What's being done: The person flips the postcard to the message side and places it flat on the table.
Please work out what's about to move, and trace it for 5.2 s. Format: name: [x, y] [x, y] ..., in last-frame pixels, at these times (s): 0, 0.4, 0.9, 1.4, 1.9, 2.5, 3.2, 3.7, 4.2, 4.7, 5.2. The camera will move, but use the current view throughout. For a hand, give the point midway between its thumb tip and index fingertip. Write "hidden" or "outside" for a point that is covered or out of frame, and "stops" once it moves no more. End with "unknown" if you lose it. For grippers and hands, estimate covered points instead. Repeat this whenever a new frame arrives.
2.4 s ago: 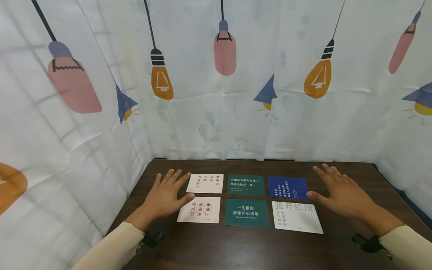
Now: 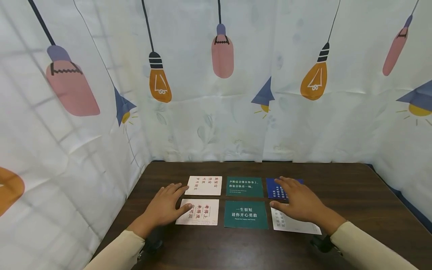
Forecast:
left hand: [182, 198] [180, 201] [178, 202] [179, 204] [178, 205] [177, 207] stops
right hand: [268, 193] [262, 195] [254, 198] [246, 200] [240, 202] [233, 205] [226, 209] [220, 211] [213, 213] [211, 212] [209, 212]

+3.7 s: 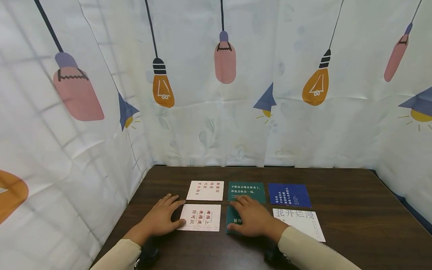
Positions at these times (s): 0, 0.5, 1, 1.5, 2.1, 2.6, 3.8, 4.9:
right hand: [222, 216] [216, 218] [213, 218] stops

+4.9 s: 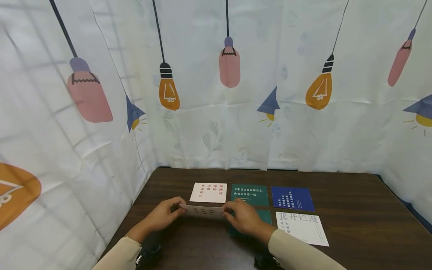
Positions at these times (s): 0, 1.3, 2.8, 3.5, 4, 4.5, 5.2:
pale pink postcard with red lettering: [203, 211] [204, 216] [203, 220] stops
left hand: [178, 213] [179, 220] [178, 225] [186, 221] [193, 220] [202, 219] [212, 219]
right hand: [216, 217] [214, 221] [213, 226] [218, 223] [227, 221] [236, 220] [245, 219]

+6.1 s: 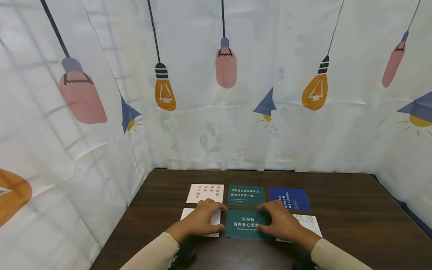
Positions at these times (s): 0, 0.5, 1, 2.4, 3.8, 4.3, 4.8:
green postcard with large centered white lettering: [248, 224] [248, 224] [248, 224] [248, 224] [247, 217] stops
right hand: [251, 221] [255, 222] [257, 223] [255, 222] [260, 224] stops

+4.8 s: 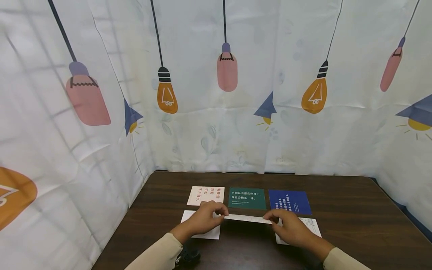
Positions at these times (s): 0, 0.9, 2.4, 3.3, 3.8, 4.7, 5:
left hand: [220, 220] [222, 226] [222, 230] [232, 229] [241, 230] [257, 232] [262, 231]
right hand: [261, 224] [259, 228] [259, 234] [266, 231] [274, 231] [289, 231] [293, 231]

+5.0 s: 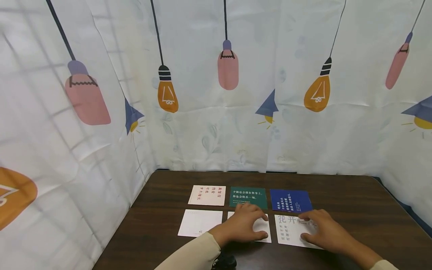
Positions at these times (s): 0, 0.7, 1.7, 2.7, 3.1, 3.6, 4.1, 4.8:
white postcard with gray lettering: [300, 231] [300, 231] [300, 231] [301, 232] [301, 230] [303, 228] [303, 224] [302, 222]
left hand: [263, 231] [271, 232] [275, 228] [275, 229] [275, 228] stops
right hand: [294, 232] [303, 232] [312, 234] [313, 233] [313, 232] [318, 226] stops

